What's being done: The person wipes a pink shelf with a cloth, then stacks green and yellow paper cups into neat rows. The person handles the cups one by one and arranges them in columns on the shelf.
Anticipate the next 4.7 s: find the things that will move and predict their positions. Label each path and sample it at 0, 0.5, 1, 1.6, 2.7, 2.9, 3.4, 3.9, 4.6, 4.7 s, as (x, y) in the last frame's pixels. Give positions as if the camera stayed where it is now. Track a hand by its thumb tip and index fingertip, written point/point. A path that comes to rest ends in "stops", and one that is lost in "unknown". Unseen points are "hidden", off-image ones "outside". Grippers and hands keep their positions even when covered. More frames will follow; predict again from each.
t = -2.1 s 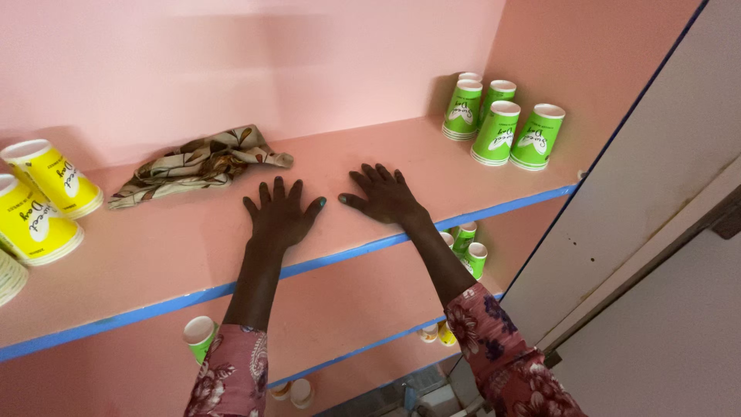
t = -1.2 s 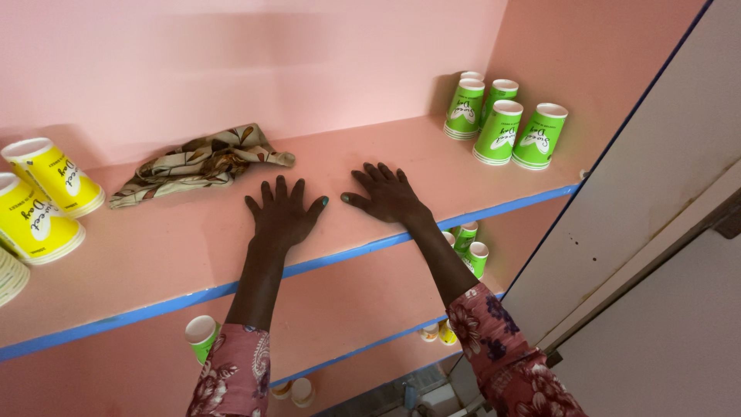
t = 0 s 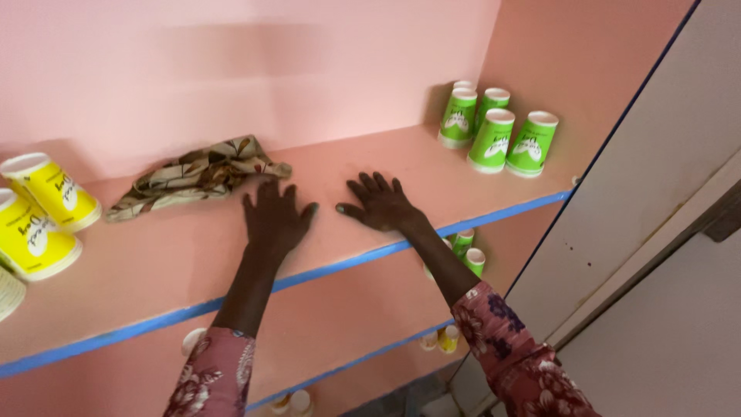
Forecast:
brown patterned cloth: (197, 176) (243, 165) (298, 155) (199, 105) outside (103, 129) (405, 40) (388, 85) (369, 140) (368, 140)
left hand: (314, 205)/(290, 183) (267, 184)/(259, 164) (289, 198)/(278, 172) (281, 206)/(257, 186) (295, 230)/(274, 209) (288, 230)/(267, 209) (269, 232)/(252, 211) (267, 228)/(249, 203) (344, 205)/(324, 174) (369, 173)/(346, 142)
right hand: (340, 209)/(353, 181) (340, 213)/(352, 181) (304, 188)/(289, 160) (209, 135)/(201, 113) outside (130, 159)/(98, 137) (362, 34)/(389, 7) unknown

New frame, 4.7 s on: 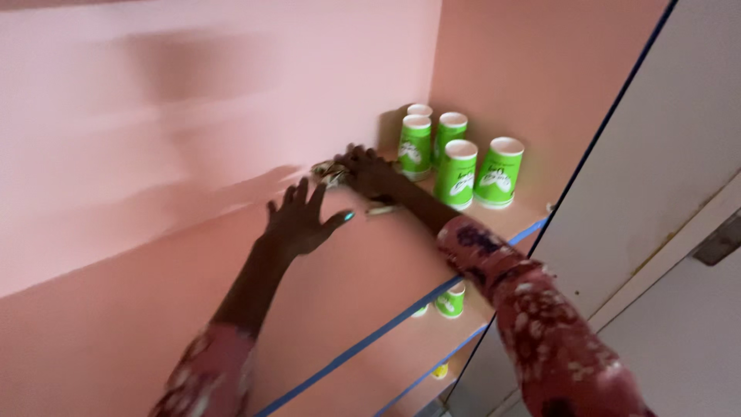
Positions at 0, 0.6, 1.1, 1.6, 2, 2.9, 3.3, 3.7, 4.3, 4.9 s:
brown patterned cloth: (345, 177) (379, 222) (303, 181) (346, 171) (128, 232) (112, 259) (78, 353) (216, 342) (115, 336) (350, 212)
left hand: (351, 219)/(321, 184) (428, 285)/(414, 214) (340, 200)/(330, 176) (367, 192)/(364, 173) (169, 244)/(156, 217) (162, 263)/(139, 238) (124, 393)/(97, 349) (197, 392)/(198, 348) outside outside
right hand: (346, 178)/(339, 157) (411, 264)/(398, 242) (401, 230)/(394, 207) (403, 243)/(395, 226) (421, 234)/(412, 223) (436, 234)/(427, 224) (440, 229)/(433, 221) (422, 239)/(413, 228) outside/(91, 370) (329, 253)/(317, 230)

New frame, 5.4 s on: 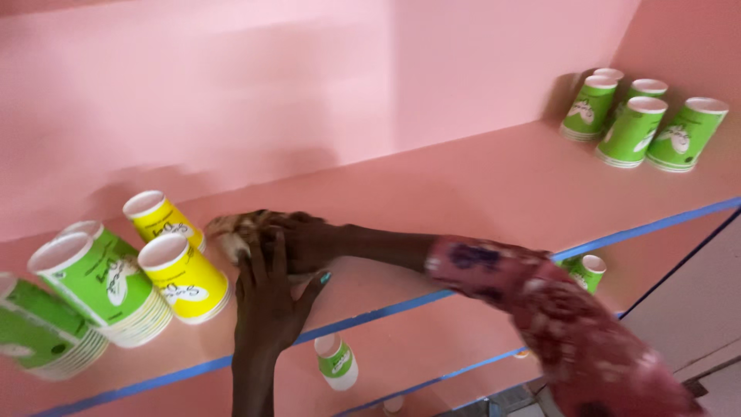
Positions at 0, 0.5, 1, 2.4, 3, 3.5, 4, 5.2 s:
brown patterned cloth: (252, 232) (315, 177) (418, 212) (428, 148) (487, 188) (541, 213) (445, 210) (409, 326)
left hand: (324, 277)/(272, 233) (365, 200)/(327, 152) (444, 249)/(422, 208) (455, 161)/(437, 140) (531, 213)/(499, 186) (560, 264)/(544, 204) (474, 269)/(447, 210) (421, 344)/(422, 323)
right hand: (279, 272)/(255, 249) (329, 195)/(318, 181) (464, 232)/(447, 214) (457, 157)/(446, 140) (540, 203)/(523, 179) (573, 233)/(560, 200) (491, 271)/(465, 217) (418, 354)/(416, 324)

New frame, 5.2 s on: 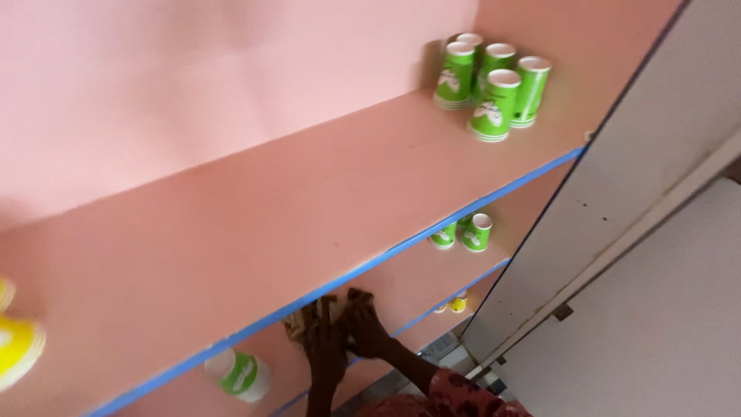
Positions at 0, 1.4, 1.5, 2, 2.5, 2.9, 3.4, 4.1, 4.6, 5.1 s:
brown patterned cloth: (328, 315) (337, 333) stops
stack of green paper cups: (496, 105) (347, 149) (304, 153) (171, 171) stops
stack of green paper cups: (454, 75) (454, 75) (455, 77) (330, 147) (223, 150) stops
short stack of green paper cups: (470, 46) (470, 46) (470, 46) (470, 46) (392, 97) (327, 141) (292, 143) stops
green paper cup: (497, 61) (497, 61) (497, 61) (497, 61) (497, 61) (478, 86) (389, 127) stops
green paper cup: (528, 91) (528, 91) (528, 91) (528, 91) (528, 91) (528, 91) (528, 91) (430, 128) (463, 45) (472, 72)
green paper cup: hidden hidden hidden hidden hidden hidden hidden hidden (412, 122) (411, 104)
left hand: (340, 332)/(337, 311) (353, 155)/(333, 101) (315, 156)/(289, 105) (353, 149)/(314, 69) (357, 150)/(318, 73) (333, 149)/(323, 119) (398, 164)/(368, 79) (448, 179)/(409, 92) (429, 158)/(384, 99) (417, 144)/(389, 101)
right hand: (340, 340)/(334, 311) (413, 66)/(429, 23) (418, 73)/(430, 33) (349, 103)/(347, 52) (386, 92)/(391, 62) (464, 77)/(478, 31) (393, 113)/(387, 60) (432, 118)/(430, 76) (477, 31)/(481, 10) (453, 56)/(472, 21)

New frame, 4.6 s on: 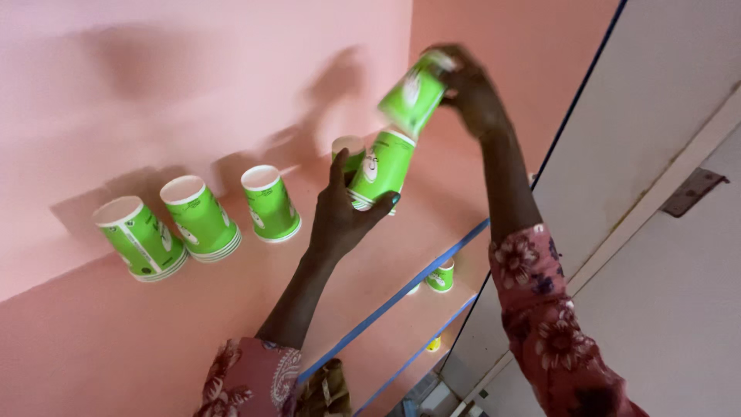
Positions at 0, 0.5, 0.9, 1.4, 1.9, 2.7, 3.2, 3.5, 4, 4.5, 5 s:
green paper cup: (346, 156) (346, 156) (346, 156) (346, 156) (346, 156) (346, 156) (346, 156) (346, 164) (359, 144) (376, 95) (358, 137)
green paper cup: (415, 93) (424, 114) (426, 115) stops
green paper cup: (381, 169) (377, 154) (385, 124) (413, 79) (395, 129) (403, 131) stops
green paper cup: hidden hidden hidden (331, 165) (398, 126) (423, 68) (439, 57) stops
left hand: (396, 197)/(349, 145) (385, 185)/(353, 146) (367, 168)/(345, 149) (345, 165)/(345, 172) (340, 172)/(336, 159) (350, 171)/(303, 118) (344, 180)/(282, 126) (354, 191)/(312, 142) (359, 194)/(311, 138) (328, 175)/(287, 159) (337, 173)/(288, 145)
right hand: (426, 81)/(427, 64) (406, 101)/(419, 72) (379, 120)/(386, 73) (416, 70)/(432, 37) (383, 123)/(399, 83) (378, 82)/(405, 45) (376, 130)/(365, 64) (340, 150)/(346, 94) (342, 134)/(341, 98) (357, 109)/(379, 70) (341, 142)/(346, 106)

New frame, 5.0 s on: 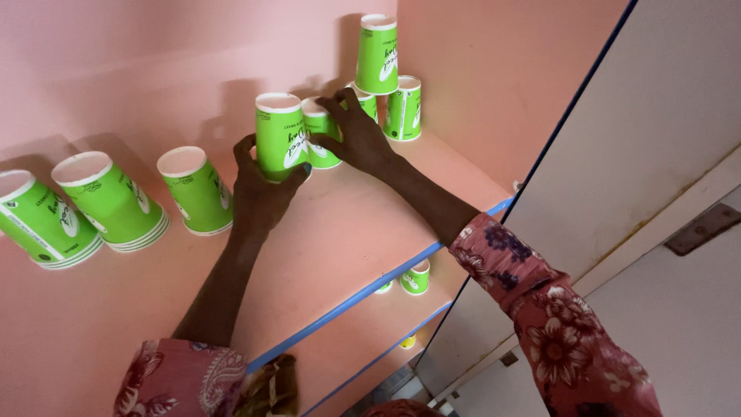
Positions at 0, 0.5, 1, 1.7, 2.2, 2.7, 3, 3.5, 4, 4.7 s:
short stack of green paper cups: (196, 191) (196, 191) (196, 191) (196, 191) (196, 191) (196, 191) (196, 191) (196, 191) (196, 191) (211, 186)
green paper cup: (281, 136) (301, 140) (324, 85) (327, 76) (327, 69) stops
green paper cup: hidden hidden (276, 136) (269, 133) (271, 132) (271, 129) (283, 126) (286, 115) (272, 152) (265, 153)
left hand: (305, 169)/(255, 137) (301, 176)/(256, 128) (288, 160)/(242, 124) (302, 168)/(254, 138) (300, 169)/(253, 138) (300, 167)/(254, 137) (309, 166)/(262, 127) (254, 149)/(211, 106) (245, 178)/(206, 135) (228, 168)/(191, 134)
right hand: (314, 135)/(320, 96) (309, 152)/(314, 103) (330, 81)/(352, 43) (313, 73)/(331, 29) (313, 144)/(280, 78) (299, 129)/(282, 82) (301, 123)/(305, 65) (278, 131)/(294, 71) (271, 162)/(273, 123) (261, 166)/(258, 122)

